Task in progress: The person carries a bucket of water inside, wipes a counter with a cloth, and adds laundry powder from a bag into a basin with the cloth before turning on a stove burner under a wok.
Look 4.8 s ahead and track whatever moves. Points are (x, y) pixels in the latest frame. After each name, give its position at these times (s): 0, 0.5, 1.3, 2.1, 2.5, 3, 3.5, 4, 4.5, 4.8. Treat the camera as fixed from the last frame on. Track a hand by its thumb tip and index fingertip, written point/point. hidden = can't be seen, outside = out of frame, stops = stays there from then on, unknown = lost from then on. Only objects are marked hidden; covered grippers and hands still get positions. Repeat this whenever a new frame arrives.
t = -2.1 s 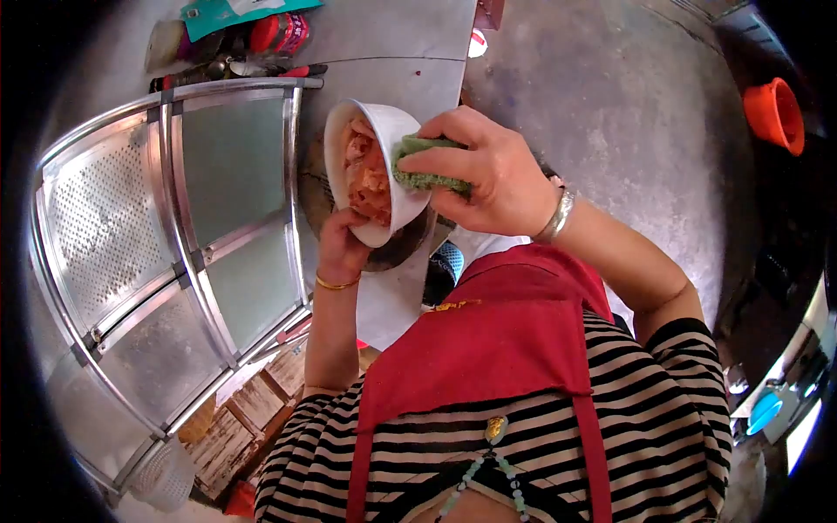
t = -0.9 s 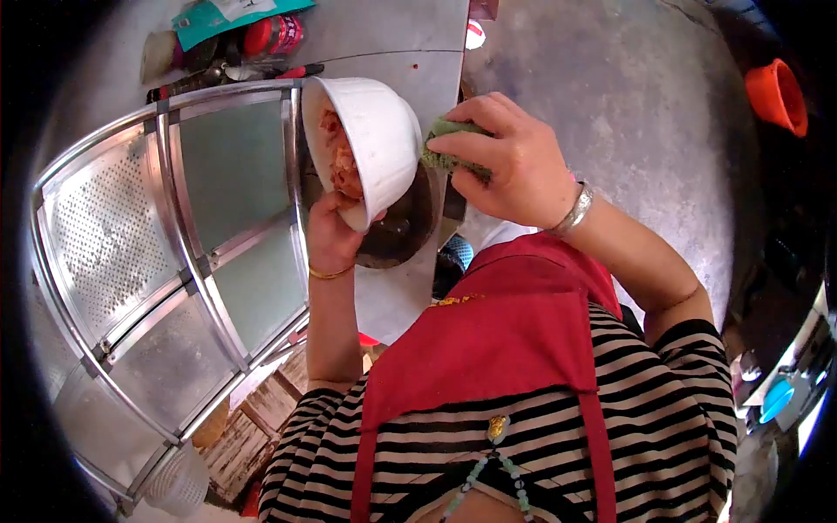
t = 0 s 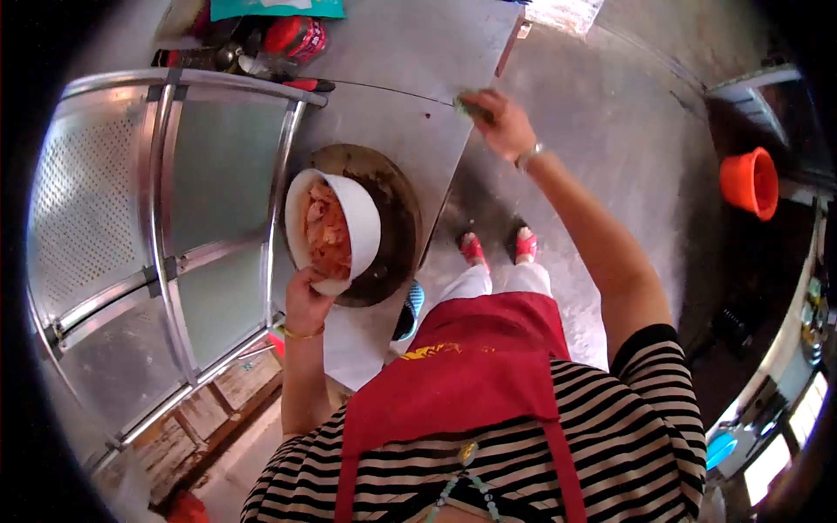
white bowl of food: (332, 230) (322, 255) (334, 148) (354, 100) stops
green cloth: (471, 109) (422, 96) (497, 9) (451, 83) (477, 39) (462, 106) (514, 155) (636, 279) (611, 405) (617, 428)
left hand: (324, 278)/(327, 249) (315, 302)/(312, 284) (308, 186)/(310, 166) (332, 133)/(338, 113) (338, 131)/(343, 112) (330, 133)/(333, 122) (394, 304)/(397, 287) (433, 333)/(442, 320) (467, 336)/(480, 328) (518, 367)/(529, 357)
right hand: (476, 119)/(464, 102) (429, 129)/(407, 117) (495, 17)/(495, 3) (465, 82)/(444, 78) (483, 45)/(470, 34) (470, 112)/(458, 98) (528, 149)/(507, 135) (647, 276)/(643, 262) (621, 406)/(621, 397) (625, 432)/(628, 423)

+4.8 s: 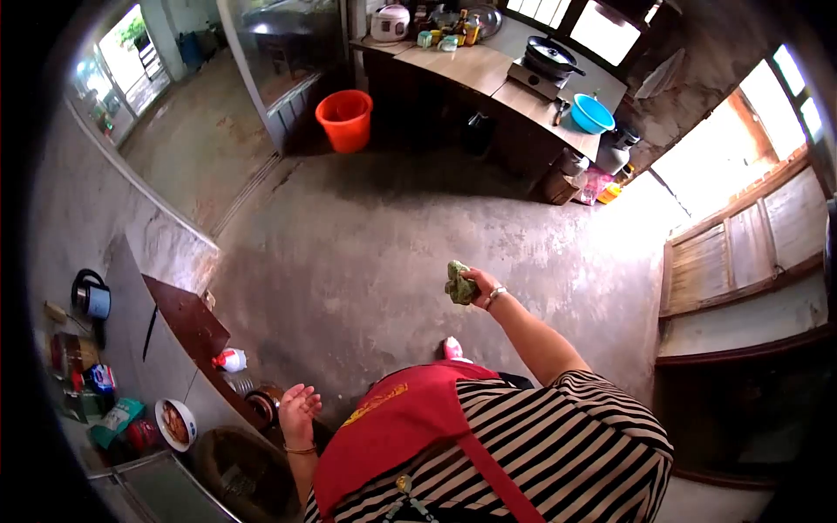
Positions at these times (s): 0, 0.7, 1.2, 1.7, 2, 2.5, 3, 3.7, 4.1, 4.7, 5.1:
green cloth: (459, 282) (591, 275) (601, 298) (630, 273) (657, 260) (675, 220) (683, 190) (698, 185) (716, 178) (724, 160) (721, 152)
blue plastic basin: (591, 114) (591, 114) (591, 114) (591, 114) (591, 114) (591, 114) (590, 114) (614, 127) (646, 156) (679, 169) (685, 172)
left hand: (301, 397)/(302, 387) (453, 257)/(453, 251) (492, 174)/(489, 172) (579, 137)/(576, 137) (611, 142)/(608, 142) (611, 120)/(601, 126) (595, 113)/(588, 121) (618, 130)/(615, 128) (648, 151)/(646, 151) (675, 158)/(674, 158) (683, 161)/(681, 162)
right hand: (461, 272)/(456, 270) (597, 268)/(591, 263) (608, 293)/(602, 290) (637, 273)/(634, 269) (664, 262)/(661, 257) (683, 222)/(679, 217) (690, 194)/(685, 188) (704, 187)/(699, 181) (721, 182)/(717, 176) (727, 162)/(726, 160) (724, 154)/(722, 150)

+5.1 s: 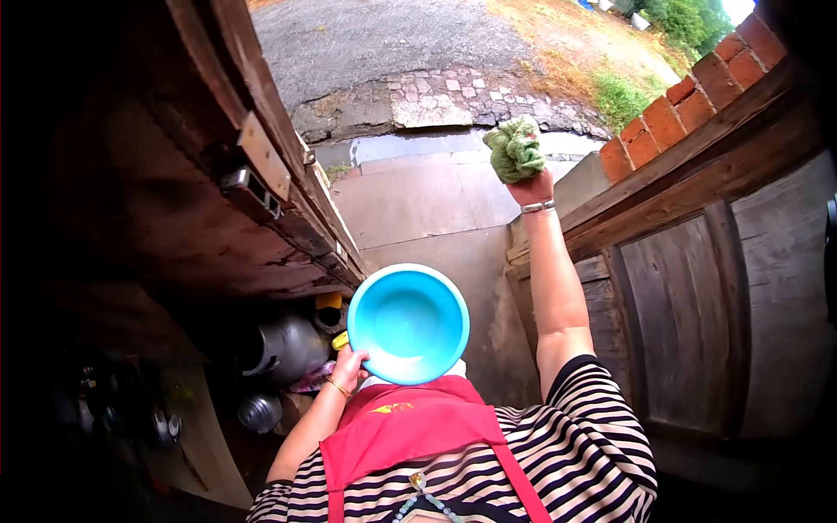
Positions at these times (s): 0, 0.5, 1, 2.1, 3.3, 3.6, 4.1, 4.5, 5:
green cloth: (514, 149) (493, 194) (425, 330) (370, 376) (229, 479) (221, 470) (211, 470) stops
blue plastic basin: (408, 323) (442, 294) (425, 332) (367, 388) (235, 498) (224, 486) (213, 485) stops
pink laundry powder bag: (314, 379) (314, 379) (314, 379) (314, 379) (314, 379) (314, 379) (312, 379) (309, 389) (300, 455)
small white spout cap: hidden hidden hidden hidden hidden hidden hidden (278, 393) (249, 434)
left hand: (368, 354)/(368, 346) (410, 334)/(407, 326) (407, 365)/(402, 362) (373, 416)/(371, 415) (265, 520)/(268, 521) (251, 510)/(252, 512) (264, 510)/(263, 505) (335, 464)/(334, 460) (355, 472)/(324, 486)
right hand: (535, 147)/(517, 129) (516, 187)/(494, 181) (486, 283)/(483, 283) (419, 338)/(423, 338) (349, 389)/(349, 380) (330, 381)/(326, 368) (323, 374)/(319, 362) (324, 389)/(325, 387) (284, 504)/(294, 501)

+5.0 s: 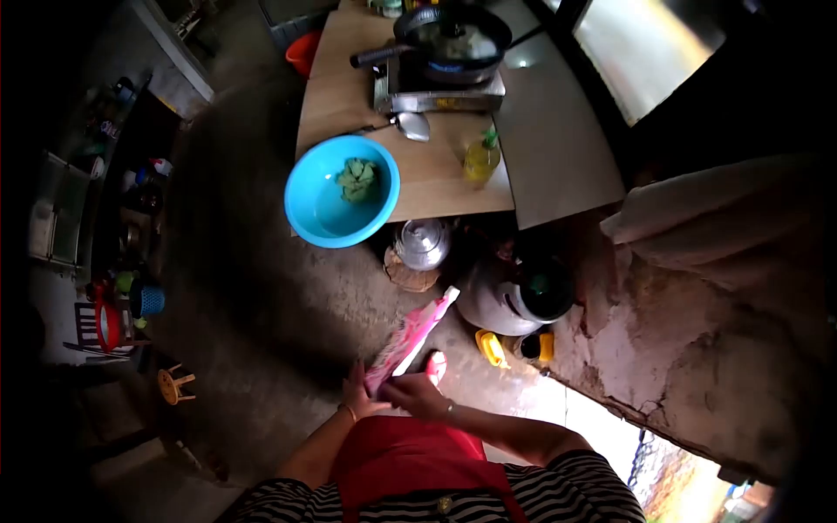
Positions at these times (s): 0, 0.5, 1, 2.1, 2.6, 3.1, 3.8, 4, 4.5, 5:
pink laundry powder bag: (407, 343) (310, 286) (222, 283) (236, 300) (246, 274) (242, 277) (242, 270) (241, 271) (240, 271) (249, 264)
small white spout cap: (451, 294) (329, 214) (248, 180) (187, 284) (218, 252) (218, 227) (238, 225) (246, 232) (281, 201) (342, 195)
left hand: (386, 406)/(360, 364) (307, 394)/(271, 354) (208, 410)/(194, 372) (206, 426)/(195, 385) (206, 405)/(203, 376) (193, 390)/(194, 367) (184, 369)/(189, 349) (182, 362)/(189, 342) (195, 338)/(199, 309) (198, 323)/(208, 289)
right hand: (384, 386)/(386, 395) (169, 480)/(197, 492) (231, 259)/(246, 262) (197, 301)/(178, 253) (211, 251)/(215, 228) (211, 232)/(220, 219) (246, 245)/(232, 227) (256, 242)/(238, 224) (281, 200)/(280, 190) (341, 204)/(338, 190)

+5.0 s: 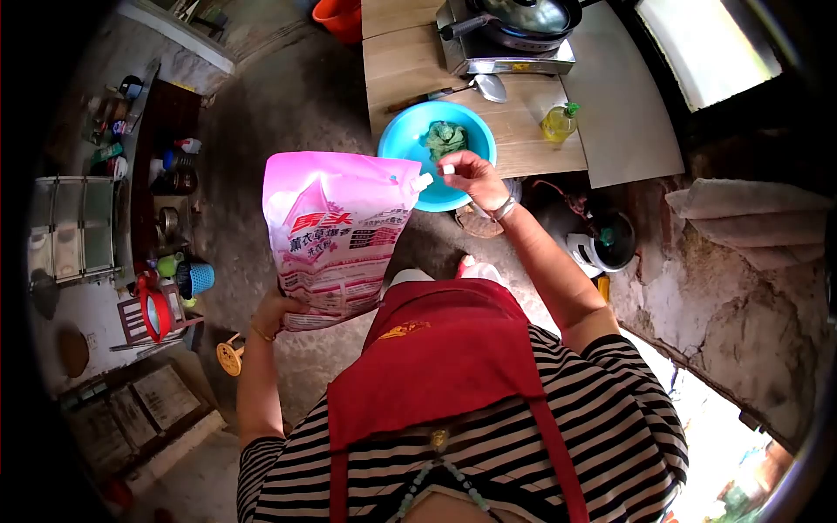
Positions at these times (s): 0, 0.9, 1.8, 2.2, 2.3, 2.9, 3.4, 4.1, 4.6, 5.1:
green cloth: (446, 137) (448, 143) (437, 163) stops
pink laundry powder bag: (335, 235) (332, 176) (348, 168) (353, 167) (353, 165) (349, 166) (346, 169) (344, 174) (343, 180) (342, 184)
left hand: (306, 310)/(309, 273) (293, 241)/(301, 214) (294, 226)/(308, 212) (297, 219)/(313, 207) (295, 216)/(311, 206) (295, 212)/(311, 201) (292, 219)/(310, 201) (291, 223)/(308, 205) (288, 226)/(306, 210) (288, 230)/(304, 215)
right hand: (448, 177)/(443, 164) (451, 164)/(451, 165) (387, 186)/(386, 206) (387, 188)/(388, 213) (387, 187)/(387, 211) (378, 191)/(380, 210) (383, 190)/(379, 206) (407, 177)/(380, 176) (407, 182)/(386, 184) (408, 181)/(386, 184)

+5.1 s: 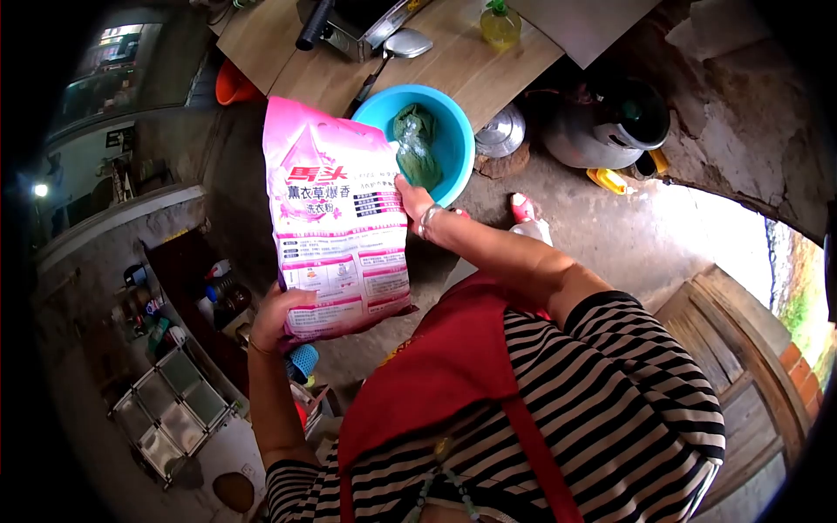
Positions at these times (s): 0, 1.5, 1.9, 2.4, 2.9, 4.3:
right hand: (399, 173)/(384, 189) (396, 189)/(381, 199) (397, 185)/(385, 196) (395, 181)/(382, 193) (393, 167)/(381, 181) (381, 157)/(387, 158)

